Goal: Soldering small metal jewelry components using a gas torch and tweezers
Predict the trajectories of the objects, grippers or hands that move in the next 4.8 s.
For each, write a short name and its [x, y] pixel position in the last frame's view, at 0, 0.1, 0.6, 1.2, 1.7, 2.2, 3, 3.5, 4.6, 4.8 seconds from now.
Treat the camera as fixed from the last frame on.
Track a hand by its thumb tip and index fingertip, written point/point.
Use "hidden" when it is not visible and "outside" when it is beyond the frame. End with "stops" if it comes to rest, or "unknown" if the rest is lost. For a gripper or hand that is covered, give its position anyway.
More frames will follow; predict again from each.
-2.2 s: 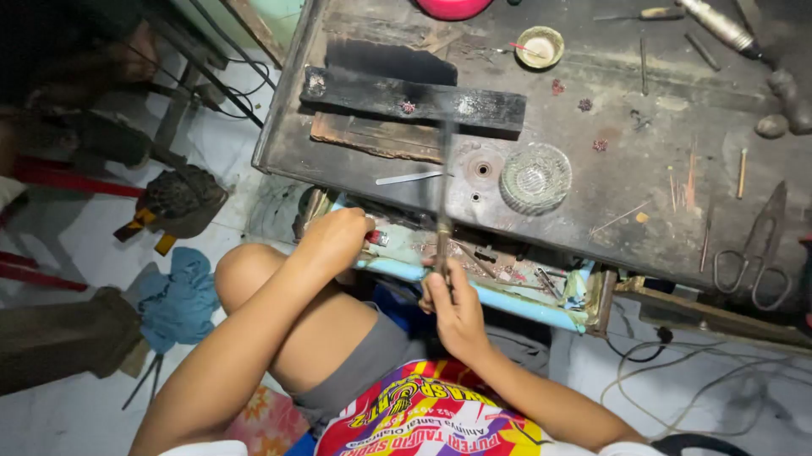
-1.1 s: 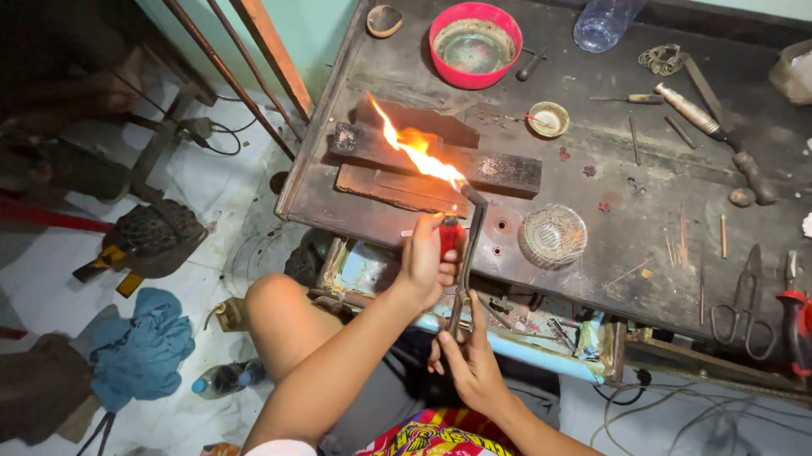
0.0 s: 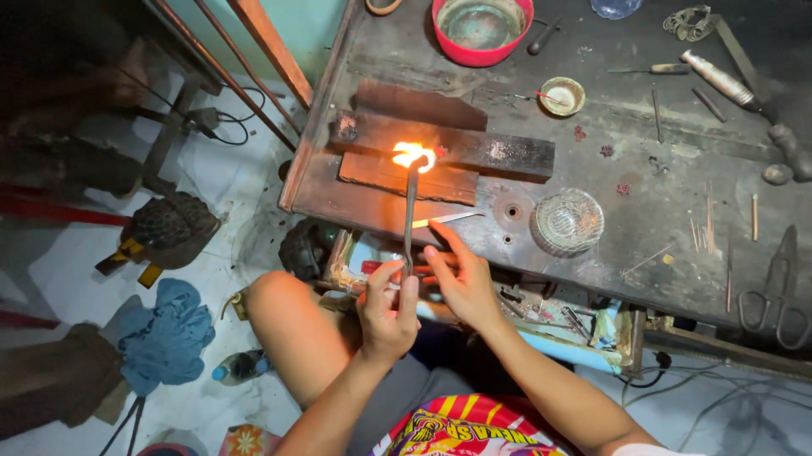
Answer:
metal tweezers: [444, 219] [444, 219] [460, 227] [523, 191] [495, 154] [482, 157] [476, 168] stops
left hand: [411, 280]/[401, 262] [403, 277]/[399, 263] stops
right hand: [427, 252]/[428, 223] [430, 251]/[433, 229] [437, 247]/[444, 237] [520, 206]/[523, 202] [497, 175]/[509, 181] [493, 170]/[496, 174] [485, 182]/[489, 185] stops

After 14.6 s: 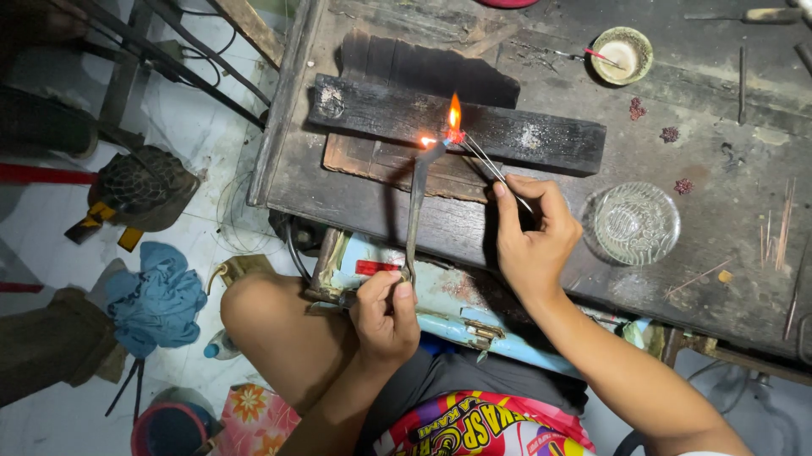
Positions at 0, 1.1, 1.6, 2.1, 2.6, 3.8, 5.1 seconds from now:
gas torch with bent metal neck: [412, 219] [412, 218] [412, 218] [411, 217] [409, 217] [267, 223] [255, 113]
metal tweezers: [494, 171] [494, 170] [494, 170] [494, 170] [496, 170] [504, 185] [466, 193]
left hand: [402, 285]/[400, 275] [400, 285]/[399, 274] [400, 286]/[397, 275] [400, 284]/[397, 274] [399, 283]/[396, 272] [296, 278]/[283, 261] [267, 118]/[275, 102]
right hand: [501, 182]/[510, 189] [500, 182]/[510, 189] [501, 182]/[510, 191] [500, 181]/[511, 190] [503, 183]/[513, 190] [508, 202]/[519, 210] [478, 216]/[488, 229]

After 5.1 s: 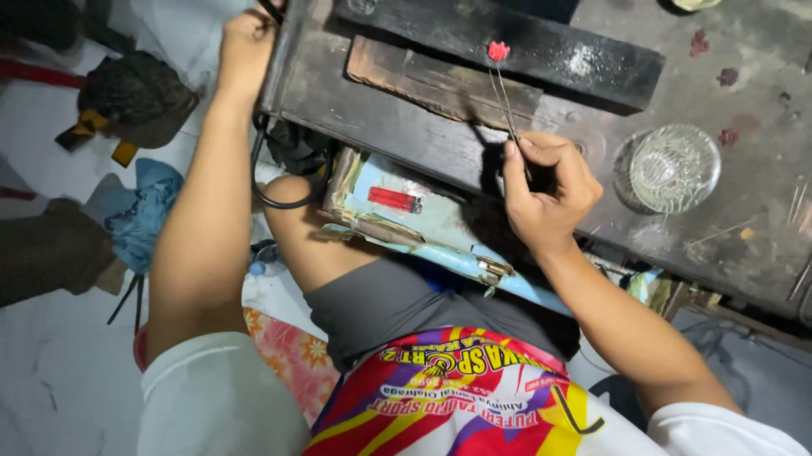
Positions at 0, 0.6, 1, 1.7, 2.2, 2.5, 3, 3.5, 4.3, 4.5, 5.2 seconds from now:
metal tweezers: [507, 114] [506, 125] [479, 153] [444, 190] [463, 10] [464, 32] [470, 30] [476, 24] [470, 16] [467, 18] [467, 21]
left hand: [281, 19]/outside [223, 71]/[219, 57] [416, 206]/[425, 189] [415, 163]/[436, 166] [443, 7]/[449, 5] [453, 31]/[458, 26] [463, 32]/[468, 23] [464, 22]/[471, 20] [449, 5]/[456, 11] [450, 9]/[454, 16] [447, 14]/[453, 21]
right hand: [516, 141]/[525, 157] [516, 152]/[522, 164] [487, 171]/[495, 182] [455, 206]/[460, 204] [454, 201]/[465, 204] [453, 201]/[465, 204] [454, 199]/[468, 206] [456, 198]/[470, 205] [459, 194]/[474, 204] stops

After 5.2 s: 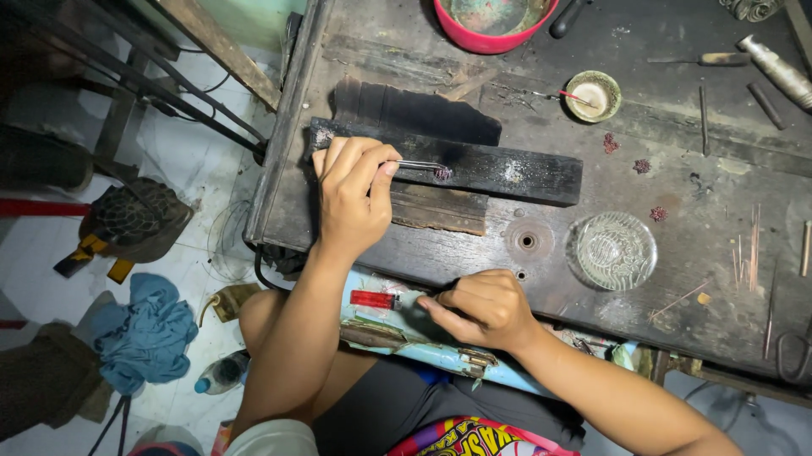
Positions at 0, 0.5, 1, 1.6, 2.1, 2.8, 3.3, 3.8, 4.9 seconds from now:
metal tweezers: [409, 165] [408, 161] [411, 163] [409, 163] [410, 162] [406, 165] [404, 164] [406, 162] [417, 184]
left hand: [391, 163]/[398, 165] [389, 161]/[396, 160] [396, 164]/[401, 161] [391, 158]/[398, 161] [392, 156]/[399, 161] [391, 159]/[398, 162] [389, 159]/[398, 161] [389, 159]/[397, 160] [419, 185]/[415, 185]
right hand: [424, 301]/[439, 308] [424, 300]/[439, 307] [425, 299]/[440, 307] [424, 302]/[439, 307] [423, 301]/[438, 306] [421, 302]/[438, 309] [421, 301]/[440, 311] [423, 303]/[438, 308] [582, 300]/[665, 215]

